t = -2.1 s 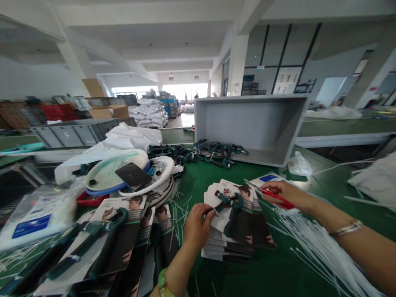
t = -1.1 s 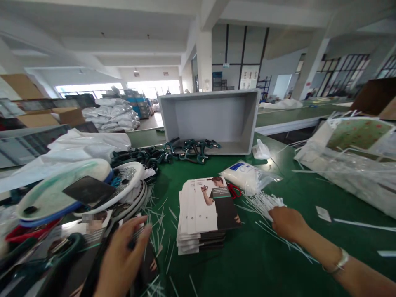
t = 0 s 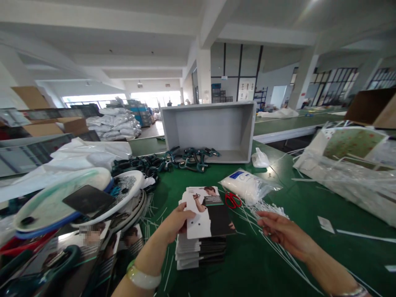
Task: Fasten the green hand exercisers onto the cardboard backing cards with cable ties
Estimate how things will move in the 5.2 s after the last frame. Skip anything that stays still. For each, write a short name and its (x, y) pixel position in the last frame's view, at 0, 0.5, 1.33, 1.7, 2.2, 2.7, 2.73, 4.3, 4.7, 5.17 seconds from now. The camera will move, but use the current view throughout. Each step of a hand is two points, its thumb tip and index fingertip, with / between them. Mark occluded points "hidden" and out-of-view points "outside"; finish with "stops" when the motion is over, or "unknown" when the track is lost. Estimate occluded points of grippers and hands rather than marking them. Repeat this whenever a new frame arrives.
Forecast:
printed backing card: (207, 212) (209, 214) (199, 219) (202, 226) (212, 223) (204, 221) (203, 222) (205, 219) (208, 221) (199, 212)
white cable tie: (257, 216) (220, 228) (222, 225) (213, 241) (216, 261) (197, 233) (195, 229) (205, 222) (214, 232) hidden
left hand: (197, 214)/(196, 206) (203, 213)/(198, 210) (191, 218)/(188, 215) (201, 226)/(197, 216) (195, 230)/(197, 215) (190, 227)/(195, 212) (189, 227)/(194, 211) (192, 226)/(194, 213) (196, 227)/(196, 212) (194, 213)/(189, 200)
right hand: (263, 219)/(257, 215) (227, 230)/(227, 236) (212, 219)/(207, 218) (209, 221)/(202, 222) (221, 205)/(218, 210) (202, 201)/(199, 203) (202, 201)/(199, 203) (217, 198)/(212, 187) (205, 209)/(202, 213) unknown

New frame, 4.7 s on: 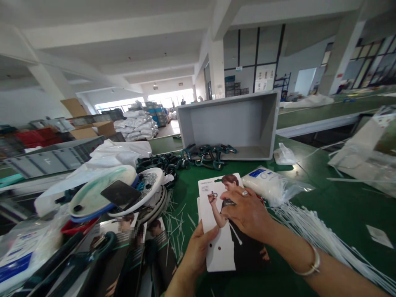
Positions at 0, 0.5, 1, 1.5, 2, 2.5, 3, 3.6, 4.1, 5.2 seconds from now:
printed backing card: (229, 223) (219, 212) (216, 219) (220, 223) (209, 214) (215, 212) (219, 220) (211, 216) (218, 199) (213, 200)
white cable tie: hidden hidden hidden (251, 213) (243, 216) (237, 208) (245, 212) (213, 238) (227, 213) (226, 212)
left hand: (217, 228)/(216, 212) (214, 213)/(207, 199) (209, 224)/(203, 209) (209, 235)/(204, 216) (206, 227)/(199, 218) (212, 231)/(210, 219) (222, 243)/(221, 235) (209, 240)/(209, 235) (226, 220)/(225, 207) (223, 210)/(223, 222)

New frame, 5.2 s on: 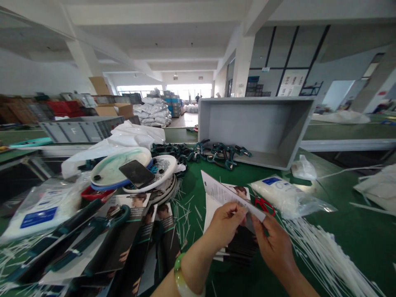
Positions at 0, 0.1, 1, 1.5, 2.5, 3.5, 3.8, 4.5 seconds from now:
printed backing card: (230, 198) (229, 198) (214, 206) (233, 204) (228, 199) (234, 209) stops
green hand exerciser: hidden hidden hidden hidden (246, 154) (226, 201) (229, 202) (231, 205)
white cable tie: hidden hidden (216, 186) hidden hidden hidden (228, 182) hidden
white cable tie: (240, 212) (239, 213) (208, 215) (240, 221) (242, 222) (242, 222) hidden hidden
left hand: (247, 209)/(243, 221) (245, 209)/(242, 221) (220, 211)/(217, 215) (215, 207)/(217, 212) (220, 217)/(219, 205) (215, 215)/(211, 197) (211, 194)/(214, 190) (234, 195)/(238, 197)
right hand: (255, 220)/(248, 213) (254, 221)/(248, 213) (235, 231)/(225, 221) (237, 162)/(230, 159) (247, 163)/(245, 167) (240, 203)/(235, 194) (243, 208)/(234, 201) (237, 200)/(237, 204)

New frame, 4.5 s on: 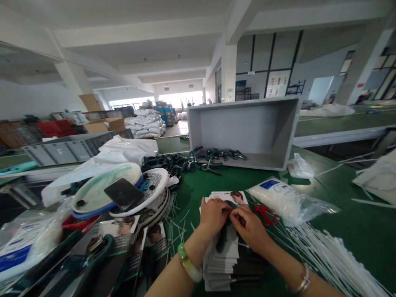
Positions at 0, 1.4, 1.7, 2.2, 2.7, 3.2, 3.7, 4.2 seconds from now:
white cable tie: hidden hidden hidden hidden hidden (220, 232) (220, 222) (220, 221)
left hand: (229, 210)/(233, 211) (231, 209)/(231, 211) (228, 215)/(228, 210) (227, 217)/(225, 213) (221, 210)/(219, 204) (211, 232)/(212, 232) (211, 229)/(216, 227) (210, 230)/(216, 227)
right hand: (232, 215)/(232, 220) (231, 213)/(228, 212) (227, 209)/(224, 209) (232, 225)/(230, 229) (240, 240)/(234, 236) (223, 236)/(222, 239) (223, 228)/(220, 227) (224, 228)/(220, 227)

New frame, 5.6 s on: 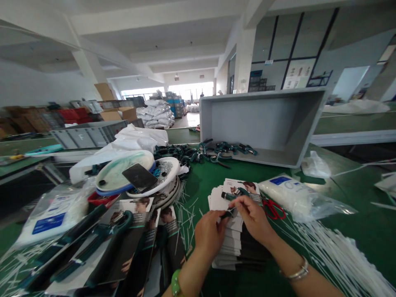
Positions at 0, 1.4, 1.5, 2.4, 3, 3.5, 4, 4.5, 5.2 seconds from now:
red scissors: (273, 208) (270, 207) (276, 213) (268, 212) (280, 230) (261, 217) (261, 213) (271, 207) (266, 202)
printed backing card: (243, 210) (254, 218) (254, 217) (251, 217) (251, 217) (245, 216) (247, 218) (190, 199) (111, 229)
green hand exerciser: (236, 200) (246, 208) (247, 208) (247, 205) (247, 205) (241, 206) (242, 207) (184, 199) (115, 249)
left hand: (224, 219)/(225, 213) (238, 219)/(233, 211) (243, 218)/(241, 214) (243, 210)/(243, 214) (222, 202)/(215, 196) (232, 216)/(225, 217) (231, 214)/(226, 218) (163, 209)/(163, 207) (196, 224)/(188, 210)
right hand: (238, 204)/(235, 208) (272, 213)/(272, 212) (277, 214)/(277, 214) (273, 217)/(261, 210) (276, 242)/(265, 226) (255, 233)/(250, 222) (259, 230)/(253, 223) (276, 214)/(269, 209) (340, 253)/(333, 252)

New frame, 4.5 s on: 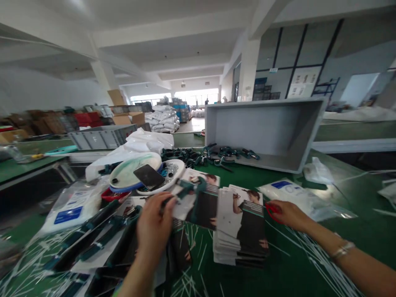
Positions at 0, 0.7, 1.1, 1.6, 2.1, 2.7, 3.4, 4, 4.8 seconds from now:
printed backing card: (195, 198) (123, 222) stops
green hand exerciser: (192, 191) (113, 210) stops
printed backing card: (243, 219) (243, 219) (245, 217) (261, 228) (262, 228) (243, 214) stops
white cable tie: hidden hidden hidden (321, 243) (293, 221) (259, 214) (258, 218) (252, 213) (256, 204)
left hand: (174, 200)/(174, 199) (201, 216)/(194, 205) (230, 217)/(220, 214) (257, 239)/(245, 219) (262, 235)/(247, 220) (243, 226)/(235, 208) (239, 219)/(232, 205) unknown
right hand: (275, 213)/(269, 209) (335, 251)/(329, 251) (346, 247)/(349, 258) (329, 228)/(323, 232) (286, 220)/(285, 221) (249, 215)/(248, 215) (249, 217)/(245, 215) (249, 209)/(249, 218) (264, 199)/(263, 209)

